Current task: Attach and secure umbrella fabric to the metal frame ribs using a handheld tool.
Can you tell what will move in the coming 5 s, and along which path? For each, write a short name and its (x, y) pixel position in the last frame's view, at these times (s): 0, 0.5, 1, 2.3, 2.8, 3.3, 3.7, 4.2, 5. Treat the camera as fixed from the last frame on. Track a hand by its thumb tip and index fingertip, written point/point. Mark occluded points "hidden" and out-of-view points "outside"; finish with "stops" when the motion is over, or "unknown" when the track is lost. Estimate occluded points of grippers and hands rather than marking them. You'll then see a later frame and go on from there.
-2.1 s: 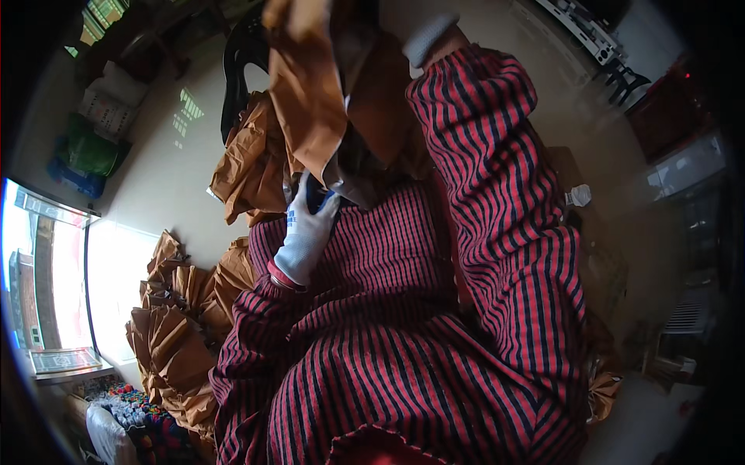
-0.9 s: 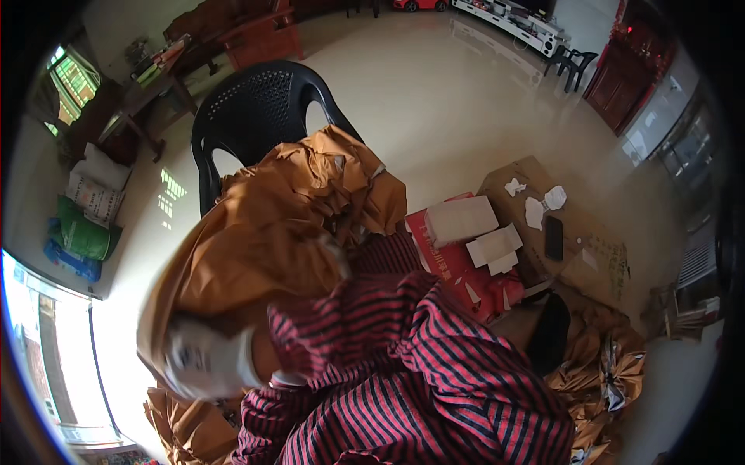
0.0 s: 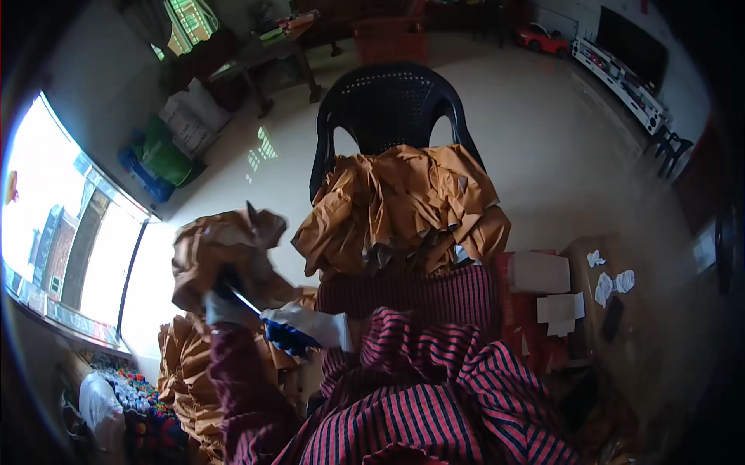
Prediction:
brown umbrella with silver lining: (227, 258) (203, 248) (125, 228) (115, 230) (100, 177) (370, 187) (388, 186) (383, 186) (382, 188)
left hand: (234, 283)/(231, 275) (220, 245)/(217, 239) (155, 221)/(154, 226) (113, 216)/(121, 220) (102, 169)/(101, 184) (367, 188)/(371, 186) (389, 187)/(392, 191) (368, 198)/(382, 208) (388, 295)/(374, 282)
right hand: (266, 312)/(272, 334) (267, 302)/(269, 321) (291, 321)/(308, 349) (317, 353)/(334, 381) (296, 380)/(273, 368) (409, 293)/(425, 267) (415, 272)/(418, 252) (441, 252)/(437, 237) (449, 245)/(446, 236)

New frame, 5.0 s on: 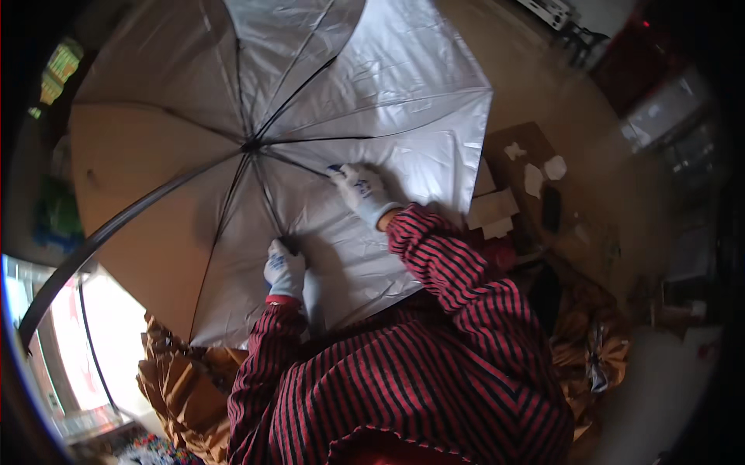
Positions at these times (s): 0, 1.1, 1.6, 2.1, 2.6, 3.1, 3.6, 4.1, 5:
brown umbrella with silver lining: (251, 146) (257, 151) (253, 155) (237, 151) (233, 150) (232, 152) (246, 151) stops
red tagging gun: hidden hidden hidden (503, 257) (503, 257) (502, 259) (429, 159) (295, 206) (292, 213)
left hand: (298, 251)/(280, 243) (295, 253)/(282, 250) (287, 255)/(278, 253) (274, 250)/(270, 247) (273, 254)/(264, 249) (279, 254)/(264, 247) (286, 249)/(262, 234) (266, 245)/(266, 245) (262, 228)/(263, 222)
right hand: (339, 180)/(334, 171) (317, 61)/(304, 52) (294, 63)/(289, 54) (508, 195)/(509, 197) (483, 265)/(502, 254) (493, 262)/(496, 260) (442, 182)/(405, 167) (285, 211)/(286, 219) (283, 226)/(283, 233)

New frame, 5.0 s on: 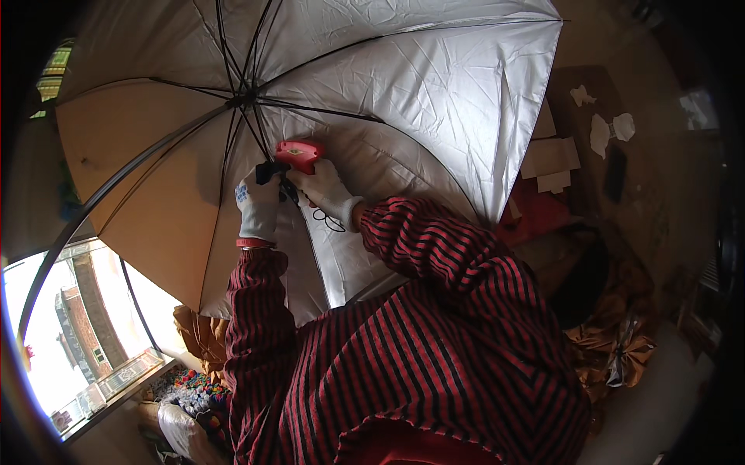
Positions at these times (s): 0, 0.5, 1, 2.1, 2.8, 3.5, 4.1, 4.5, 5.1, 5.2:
brown umbrella with silver lining: (246, 99) (245, 100) (243, 101) (242, 102) (237, 105) (239, 103) (236, 66) (259, 83) (251, 92) (250, 93)
red tagging gun: (300, 160) (303, 160) (307, 155) (304, 153) (304, 152) (290, 155) (287, 151) (323, 135) (323, 143) (321, 146)
left hand: (274, 175)/(275, 168) (273, 174)/(277, 170) (269, 172)/(273, 170) (272, 175)/(276, 168) (263, 179)/(269, 174) (268, 177)/(271, 174) (233, 149)/(222, 142) (301, 179)/(261, 161) (308, 204)/(281, 182) (299, 202)/(270, 185)
right hand: (293, 175)/(294, 181) (293, 166)/(292, 166) (303, 166)/(292, 168) (290, 160)/(286, 167) (297, 156)/(288, 164) (276, 164)/(277, 172) (282, 158)/(278, 162) (314, 152)/(313, 138) (314, 156)/(311, 148) (312, 158)/(309, 148)

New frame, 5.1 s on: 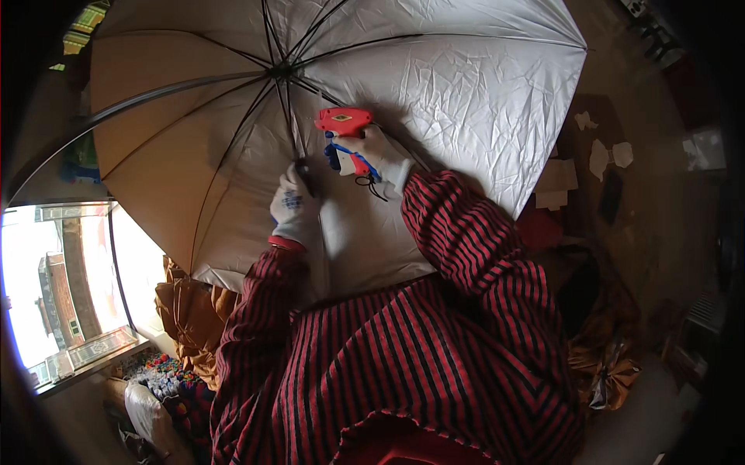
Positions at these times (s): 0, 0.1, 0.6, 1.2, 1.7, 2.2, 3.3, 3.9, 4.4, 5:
brown umbrella with silver lining: (282, 71) (280, 72) (283, 71) (279, 74) (278, 74) (276, 74) (276, 73) (281, 59) (277, 50) (273, 65)
red tagging gun: (346, 128) (344, 130) (335, 136) (328, 141) (326, 142) (328, 137) (323, 135) (337, 141) (339, 109) (324, 126)
left hand: (318, 189)/(294, 163) (308, 186)/(282, 165) (302, 150)/(294, 146) (294, 149)/(293, 146) (292, 147)/(293, 145) (290, 147)/(293, 150) (293, 147)/(296, 144) (281, 139)/(272, 133) (232, 117)/(226, 106) (298, 146)/(290, 136)
right hand: (334, 140)/(331, 133) (333, 140)/(330, 132) (320, 142)/(324, 147) (317, 149)/(319, 152) (315, 150)/(316, 149) (321, 162)/(307, 151) (313, 139)/(305, 145) (325, 142)/(314, 147) (324, 113)/(321, 113) (314, 133)/(318, 142)

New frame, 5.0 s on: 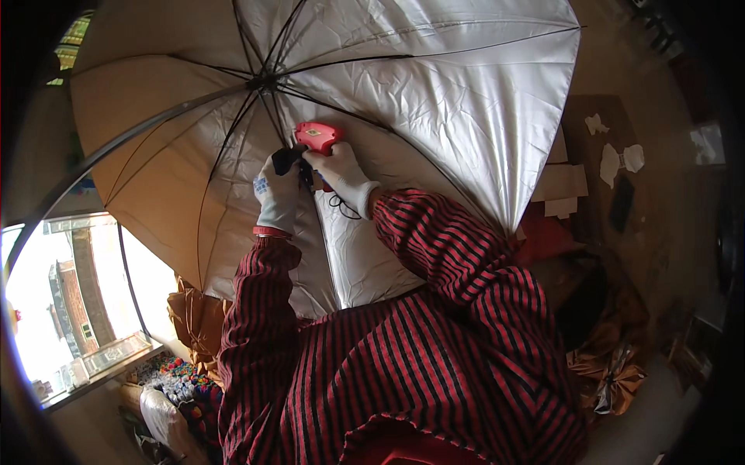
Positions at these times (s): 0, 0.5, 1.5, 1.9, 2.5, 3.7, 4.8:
left hand: (295, 163)/(287, 153) (291, 163)/(287, 155) (287, 166)/(288, 158) (290, 162)/(287, 159) (237, 143)/(219, 131) (292, 167)/(291, 159) (285, 167)/(289, 163)
right hand: (307, 152)/(313, 159) (309, 152)/(306, 149) (301, 161)/(296, 161) (296, 147)/(295, 152) (313, 152)/(309, 146) (304, 163)/(306, 165) (314, 158)/(302, 165)

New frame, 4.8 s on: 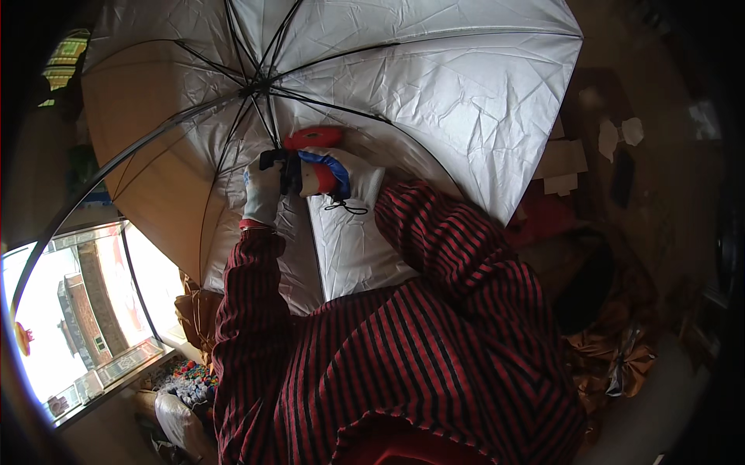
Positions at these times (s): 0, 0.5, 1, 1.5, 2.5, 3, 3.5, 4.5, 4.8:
brown umbrella with silver lining: (258, 86) (255, 88) (226, 61) (261, 68) (255, 83) (256, 84) (256, 84) (250, 90) (251, 89)
red tagging gun: (315, 145) (307, 141) (307, 141) (348, 123) (300, 143) (305, 147) (304, 151) (305, 144) (304, 144)
left hand: (277, 162)/(281, 158) (280, 161)/(284, 159) (238, 137)/(232, 133) (293, 164)/(260, 148) (280, 159)/(276, 153) unknown
right hand: (304, 151)/(293, 159) (294, 148)/(288, 159) (301, 143)/(290, 151) (329, 127)/(332, 121) (289, 150)/(293, 156) (295, 154)/(300, 163) (292, 167)/(295, 171) (294, 151)/(287, 155) (292, 147)/(287, 152)

